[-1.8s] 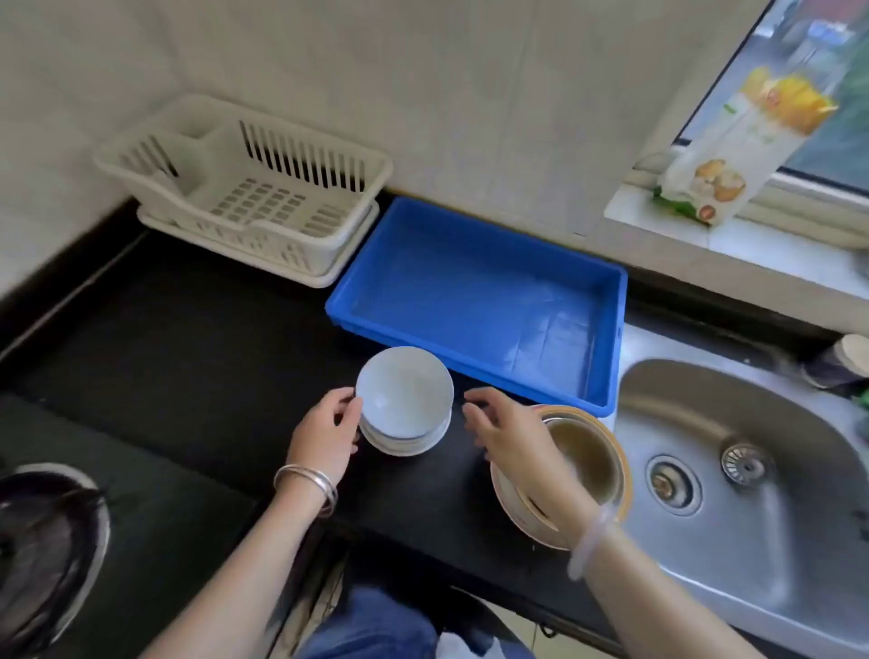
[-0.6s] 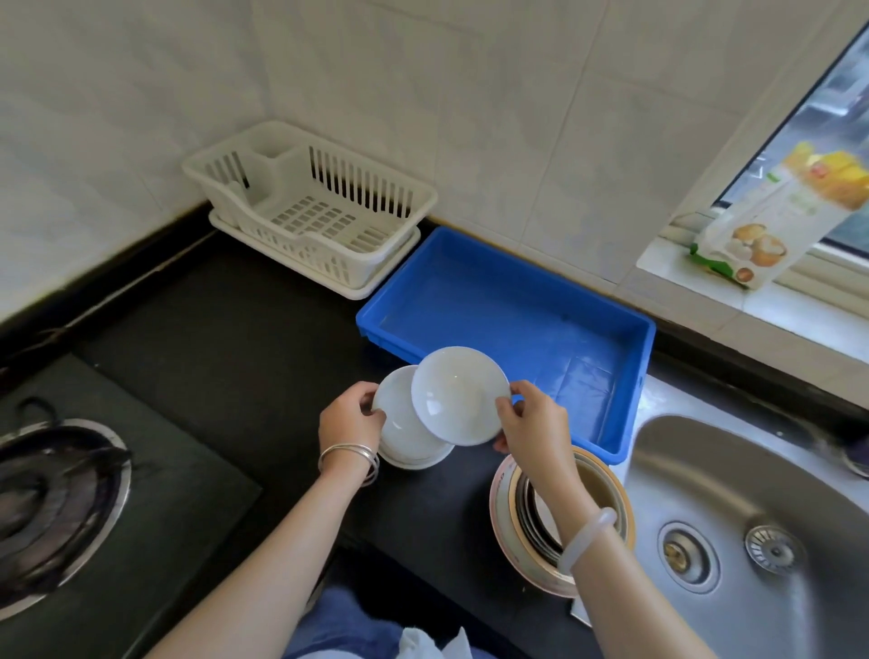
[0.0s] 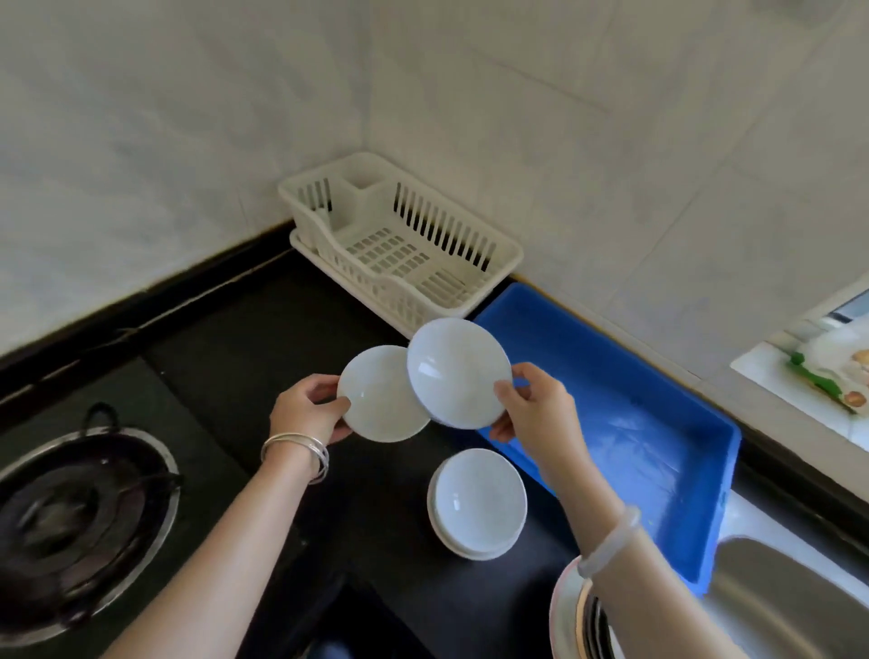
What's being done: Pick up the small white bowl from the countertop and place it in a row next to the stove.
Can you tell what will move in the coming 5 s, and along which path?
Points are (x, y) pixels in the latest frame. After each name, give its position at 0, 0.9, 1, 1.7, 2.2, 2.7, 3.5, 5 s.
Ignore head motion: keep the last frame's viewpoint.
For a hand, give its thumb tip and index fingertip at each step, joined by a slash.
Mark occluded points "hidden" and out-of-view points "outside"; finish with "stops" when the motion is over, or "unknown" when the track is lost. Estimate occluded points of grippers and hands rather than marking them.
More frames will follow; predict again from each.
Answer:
small white bowl: (459, 372) (295, 291) (291, 289) (289, 289) (267, 270) stops
small white bowl: (383, 394) (220, 313) (220, 311) (215, 309) (204, 302) stops
small white bowl: (481, 500) (481, 500) (481, 500) (481, 500) (481, 500) (481, 500) (481, 500) (508, 428)
left hand: (346, 401)/(348, 378) (197, 331)/(185, 322) (197, 329)/(185, 320) (204, 331)/(201, 329) (197, 321)/(195, 326) (196, 321)/(192, 327) (415, 459)/(422, 451) (405, 449)/(408, 434)
right hand: (502, 381)/(494, 379) (318, 302)/(321, 291) (315, 301)/(317, 291) (311, 299)/(320, 292) (287, 281)/(297, 275) (285, 273)/(295, 276) (484, 426)/(477, 421) (548, 430)/(539, 414)

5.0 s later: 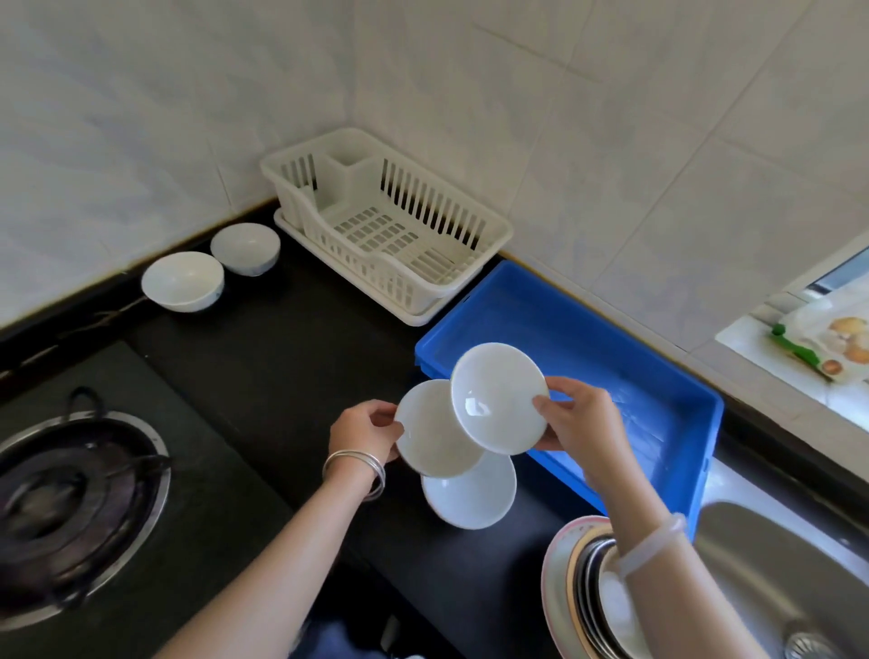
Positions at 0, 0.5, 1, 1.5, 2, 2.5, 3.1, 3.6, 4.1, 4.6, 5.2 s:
small white bowl: (500, 398) (358, 331) (310, 302) (302, 300) (298, 296) (287, 282) stops
small white bowl: (436, 429) (281, 364) (235, 336) (233, 335) (233, 332) (231, 327) stops
small white bowl: (470, 489) (470, 489) (470, 489) (470, 489) (470, 489) (470, 489) (470, 489) (470, 489) (465, 475) (496, 442) (393, 357)
white bowl with dark motif: hidden hidden hidden hidden hidden hidden hidden hidden hidden (448, 475) (296, 396)
left hand: (397, 424)/(400, 409) (240, 381)/(236, 366) (203, 355)/(195, 346) (207, 356)/(196, 348) (215, 352)/(210, 354) (216, 348)/(211, 352) (249, 362)/(242, 363) (407, 442)/(407, 428) (430, 484)/(428, 469) (419, 477)/(417, 463) (261, 423)/(255, 419)
right hand: (539, 400)/(530, 384) (389, 330)/(389, 319) (335, 311)/(344, 299) (327, 309)/(337, 296) (324, 308)/(333, 303) (310, 295)/(318, 289) (333, 297)/(334, 300) (480, 417)/(474, 421) (514, 470)/(520, 473) (546, 444)/(538, 436) (423, 362)/(424, 354)

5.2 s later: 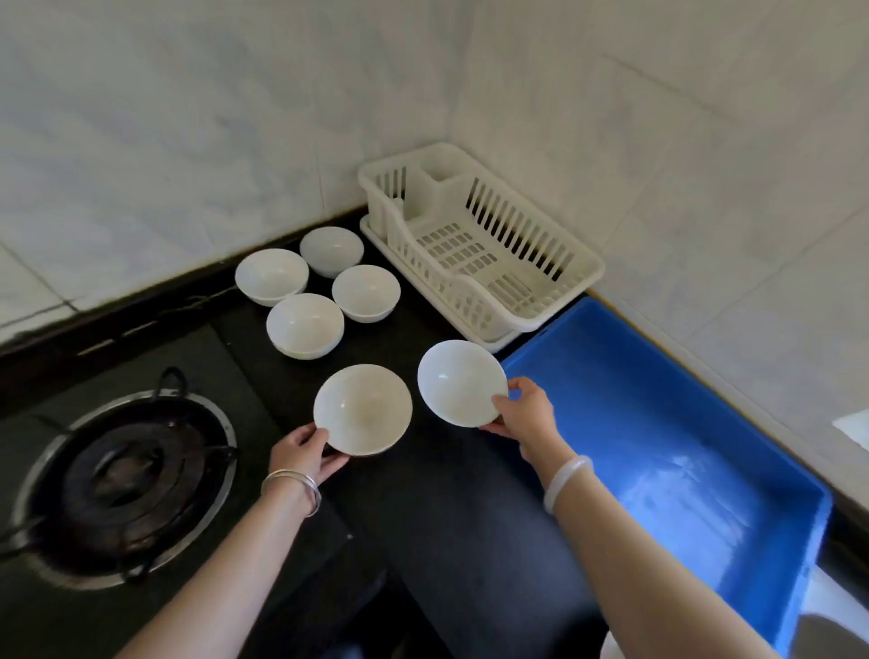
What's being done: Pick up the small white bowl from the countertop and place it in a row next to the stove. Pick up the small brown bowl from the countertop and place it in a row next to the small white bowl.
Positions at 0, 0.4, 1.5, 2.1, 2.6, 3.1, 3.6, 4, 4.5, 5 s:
small white bowl: (462, 383) (428, 354) (412, 341) stops
white bowl with dark motif: (363, 409) (342, 386) (345, 382) stops
small brown bowl: hidden hidden hidden hidden outside outside outside outside (589, 509) (464, 413)
small brown bowl: hidden hidden hidden hidden hidden hidden outside outside (498, 513) (398, 458)
left hand: (328, 432)/(321, 424) (310, 406)/(308, 400) (314, 403)/(309, 399) (435, 472)/(436, 461) outside/(676, 635) outside/(684, 654) outside (658, 625)/(670, 620) (459, 504)/(460, 496) (363, 464)/(360, 452)
right hand: (495, 396)/(498, 389) (453, 369)/(455, 361) (438, 352)/(442, 351) (524, 422)/(509, 428) outside outside outside outside (623, 531)/(621, 527) (491, 430)/(495, 423)

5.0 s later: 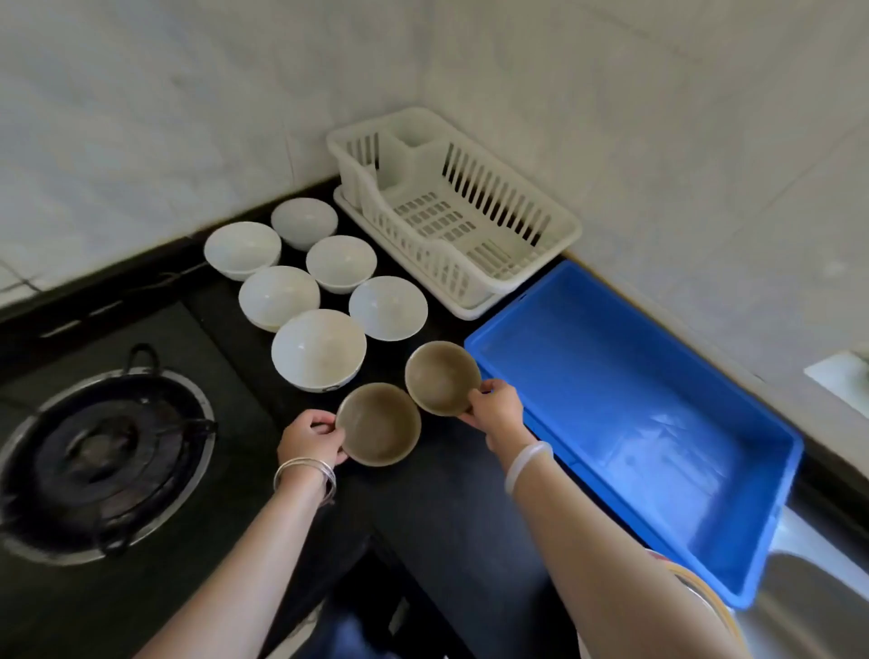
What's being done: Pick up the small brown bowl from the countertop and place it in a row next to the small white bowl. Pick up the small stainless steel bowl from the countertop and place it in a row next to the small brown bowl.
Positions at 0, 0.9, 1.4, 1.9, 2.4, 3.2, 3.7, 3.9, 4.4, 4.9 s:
small brown bowl: (443, 378) (425, 366) stops
small stainless steel bowl: hidden hidden hidden hidden hidden (660, 648) (660, 648) (665, 651) (674, 642) (658, 583)
left hand: (342, 431)/(339, 420) (328, 425)/(326, 417) (335, 418)/(332, 400) (584, 558)/(588, 541) (632, 615)/(639, 575) (635, 594)/(642, 578) (637, 595)/(638, 572) (642, 607)/(637, 572) (650, 582)/(640, 591) (629, 541)/(631, 551)
right hand: (471, 393)/(474, 387) (448, 382)/(454, 372) (489, 393)/(482, 384) (698, 598)/(698, 588) outside outside outside outside outside outside

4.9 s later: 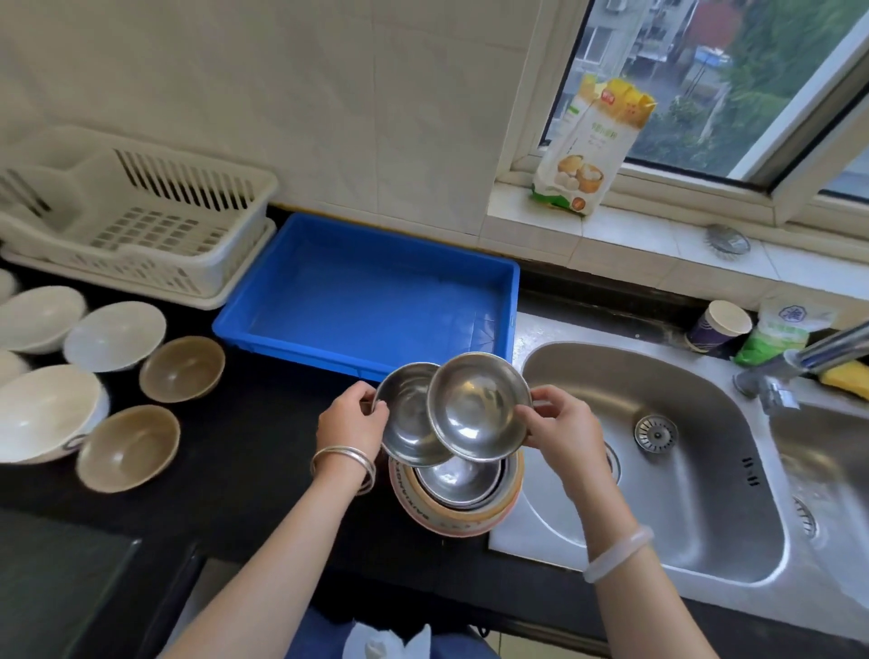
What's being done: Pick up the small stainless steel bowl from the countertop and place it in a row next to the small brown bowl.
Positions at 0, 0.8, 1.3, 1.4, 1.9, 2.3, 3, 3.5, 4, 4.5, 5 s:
small stainless steel bowl: (479, 406) (264, 393) (260, 393) stops
small stainless steel bowl: (414, 414) (226, 474) (225, 475) (225, 475) (219, 474) (208, 474) stops
small stainless steel bowl: (459, 477) (459, 477) (459, 477) (459, 477) (459, 477) (459, 477) (463, 458) (478, 453) (500, 438) (503, 414) (381, 387)
stainless steel bowl: hidden hidden hidden hidden hidden hidden hidden hidden (450, 469) (442, 441) (340, 469)
left hand: (379, 398)/(384, 405) (184, 498)/(181, 500) (178, 498)/(173, 498) (175, 499)/(171, 495) (156, 493)/(154, 484) (268, 434)/(271, 424) (424, 451)/(417, 429) (423, 449)/(414, 428) (423, 436)/(416, 427) (405, 411)/(406, 417) (292, 465)/(288, 467)
right hand: (520, 411)/(513, 404) (305, 391)/(304, 388) (296, 391)/(300, 386) (295, 390)/(298, 386) (294, 389)/(303, 385) (407, 392)/(402, 392) (500, 459)/(509, 442) (521, 446)/(523, 462) (541, 436)/(536, 449) (541, 420)/(530, 423) (422, 389)/(413, 388)

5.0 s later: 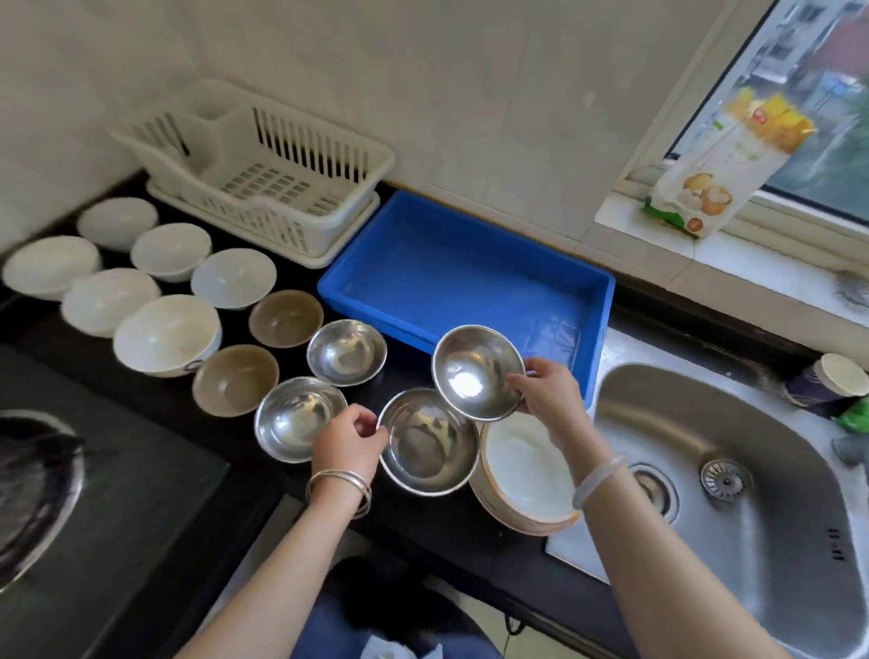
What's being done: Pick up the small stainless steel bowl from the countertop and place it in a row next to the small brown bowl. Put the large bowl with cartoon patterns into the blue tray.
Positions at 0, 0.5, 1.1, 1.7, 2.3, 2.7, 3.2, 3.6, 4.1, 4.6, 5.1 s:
small stainless steel bowl: (478, 372) (417, 386) stops
stainless steel bowl: (428, 442) (390, 468) (385, 466) (383, 463) (375, 457) stops
large orange-rimmed white bowl: (531, 469) (531, 469) (531, 469) (531, 469) (534, 458) (524, 451) (517, 452) (602, 474) (639, 561) stops
left hand: (383, 428)/(382, 428) (346, 464)/(343, 467) (343, 463)/(342, 469) (332, 459)/(333, 460) (487, 445)/(478, 424) (474, 422)/(476, 414) (467, 409)/(476, 408) (547, 417)/(552, 411) (585, 498)/(591, 496) (592, 505)/(593, 499) (511, 436)/(508, 415)
right hand: (512, 382)/(504, 380) (462, 388)/(458, 390) (452, 390)/(448, 391) (452, 378)/(450, 378) (591, 455)/(591, 433) (581, 470)/(576, 459) (568, 475)/(574, 465) (662, 516)/(666, 498) (701, 609)/(699, 598) (692, 608)/(692, 599) (620, 474)/(620, 462)

